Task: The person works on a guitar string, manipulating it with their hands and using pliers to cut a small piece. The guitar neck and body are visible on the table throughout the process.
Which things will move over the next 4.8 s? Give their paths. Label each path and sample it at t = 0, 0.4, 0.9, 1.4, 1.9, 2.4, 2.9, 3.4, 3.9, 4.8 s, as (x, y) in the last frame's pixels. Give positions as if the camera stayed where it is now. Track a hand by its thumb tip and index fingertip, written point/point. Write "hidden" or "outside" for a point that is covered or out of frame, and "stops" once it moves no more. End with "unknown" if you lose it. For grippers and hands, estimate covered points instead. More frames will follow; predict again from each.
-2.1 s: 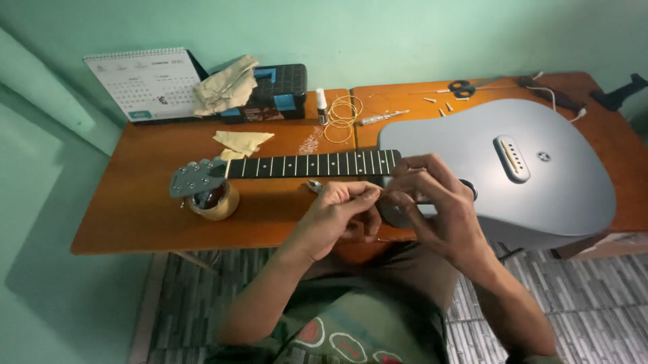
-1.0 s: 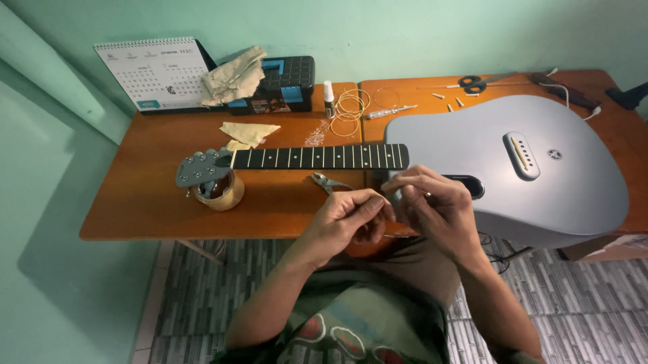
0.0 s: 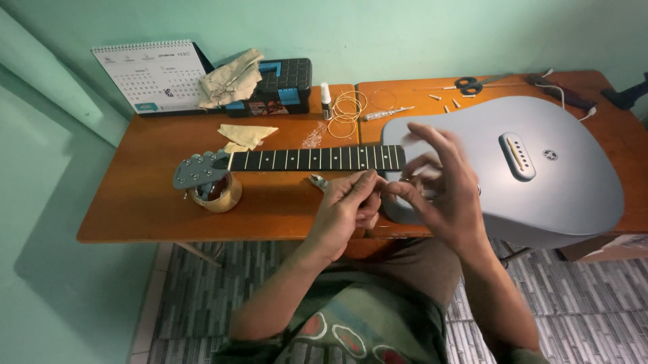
thin metal guitar string: (387, 182) (387, 183) (372, 199) (379, 201) (387, 202) (384, 206) (392, 233) (390, 209) (388, 235) (410, 210)
left hand: (373, 174)/(393, 193) (365, 168)/(382, 191) (313, 163)/(334, 169) (340, 177)/(362, 184) (340, 178)/(358, 185) (331, 174)/(347, 185) (357, 182)/(365, 203) (365, 178)/(375, 197) (349, 177)/(362, 186) (397, 202)/(405, 219)
right hand: (388, 182)/(417, 121) (398, 195)/(408, 140) (404, 254)/(393, 251) (391, 192)/(391, 180) (408, 194)/(410, 183) (463, 184)/(466, 163) (456, 199)/(441, 193) (436, 192)/(418, 187) (448, 197)/(447, 209) (412, 218)/(404, 206)

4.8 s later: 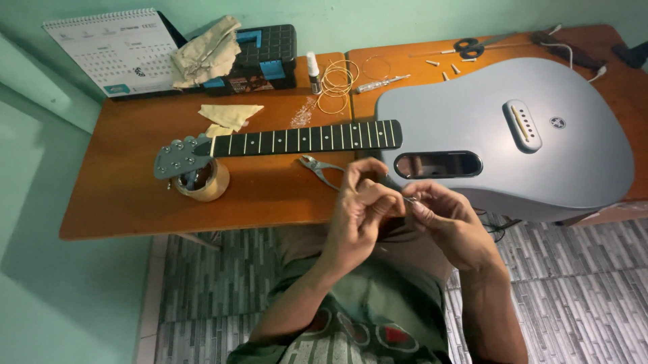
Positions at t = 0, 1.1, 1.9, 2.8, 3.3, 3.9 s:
thin metal guitar string: (407, 199) (378, 214) (381, 238) (411, 223) (382, 215) (378, 225)
left hand: (392, 193)/(402, 211) (336, 156)/(345, 168) (363, 183)/(375, 202) (407, 218)/(412, 231) (365, 183)/(376, 203) (336, 170)/(349, 180)
right hand: (410, 206)/(401, 193) (436, 268)/(421, 258) (406, 208)/(396, 217) (414, 199)/(399, 185) (478, 179)/(466, 183) (450, 231)/(442, 224)

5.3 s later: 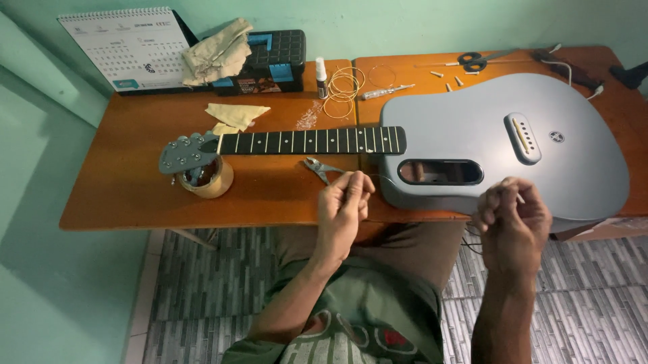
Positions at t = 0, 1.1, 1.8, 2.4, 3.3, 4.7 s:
thin metal guitar string: (395, 187) (405, 205) (389, 187) (399, 202) (389, 199) (406, 216)
left hand: (360, 178)/(373, 194) (391, 202)/(403, 217) (342, 174)/(359, 188) (388, 196)/(399, 210) (354, 180)/(372, 192) (402, 204)/(409, 196)
right hand: (507, 188)/(502, 189) (418, 208)/(415, 205) (492, 188)/(497, 193) (401, 215)/(403, 188) (479, 193)/(480, 183) (401, 221)/(393, 202)

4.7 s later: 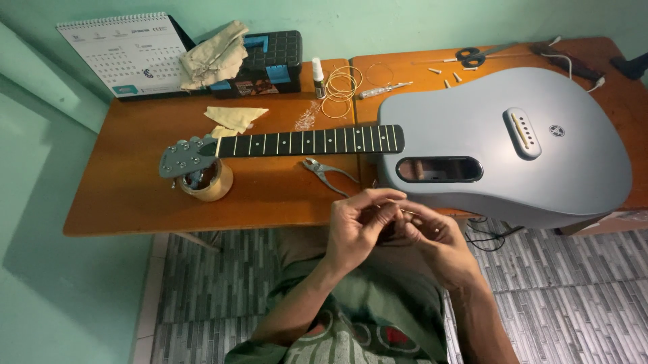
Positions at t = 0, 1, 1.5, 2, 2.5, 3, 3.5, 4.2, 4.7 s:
thin metal guitar string: (403, 215) (396, 232) (407, 228) (406, 233) (394, 206) (388, 214) (405, 222) (395, 211) (379, 199)
left hand: (399, 204)/(405, 195) (394, 194)/(403, 187) (410, 210)/(415, 192) (397, 205)/(403, 214) (360, 174)/(365, 175) (366, 182)/(369, 177) (405, 212)/(413, 210) (385, 196)/(389, 198) (342, 171)/(352, 173)
right hand: (399, 220)/(390, 202) (411, 226)/(410, 219) (405, 219)/(403, 211) (411, 209)/(404, 239) (431, 201)/(443, 192) (408, 234)/(418, 219) (405, 228)/(405, 200) (424, 203)/(419, 179) (437, 221)/(447, 216)

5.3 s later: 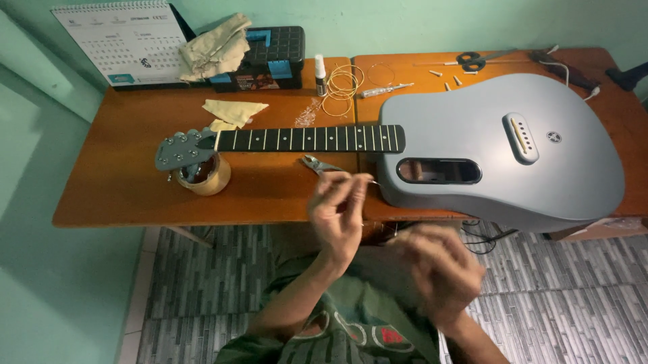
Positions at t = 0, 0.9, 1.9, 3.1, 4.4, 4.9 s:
thin metal guitar string: (385, 207) (395, 222) (399, 227) (389, 207) (386, 213) (396, 213)
left hand: (362, 184)/(367, 178) (393, 207)/(399, 208) (395, 206)/(402, 204) (368, 185)/(369, 184) (369, 188)/(371, 189) (395, 206)/(396, 204)
right hand: (409, 249)/(407, 242) (413, 213)/(408, 211) (406, 225)/(426, 194) (411, 215)/(420, 204) (407, 209)/(409, 208) (411, 205)/(405, 202)

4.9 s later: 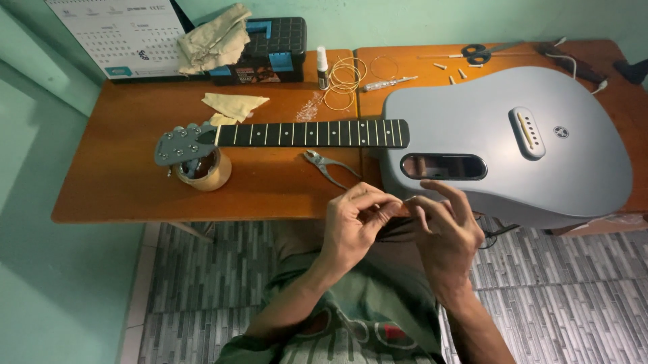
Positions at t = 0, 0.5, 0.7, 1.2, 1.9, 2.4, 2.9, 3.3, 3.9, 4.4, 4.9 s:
thin metal guitar string: (400, 210) (394, 211) (390, 209) (392, 204) (394, 211) (390, 212) (397, 209) (395, 214) (397, 238) (357, 209) (358, 217)
left hand: (399, 203)/(400, 201) (387, 193)/(387, 193) (374, 186)/(375, 187) (387, 192)/(386, 193) (388, 196)/(390, 195) (378, 187)/(380, 191) (397, 204)/(397, 200) (387, 197)/(396, 190) (382, 226)/(388, 224) (345, 206)/(347, 200) (353, 210)/(353, 206)
right hand: (415, 202)/(409, 200) (404, 209)/(405, 188) (419, 200)/(423, 184) (420, 209)/(396, 199) (408, 205)/(400, 201) (411, 212)/(394, 212) (425, 202)/(398, 196) (397, 208)/(400, 189) (371, 234)/(375, 231) (393, 184)/(386, 179) (361, 215)/(358, 210)

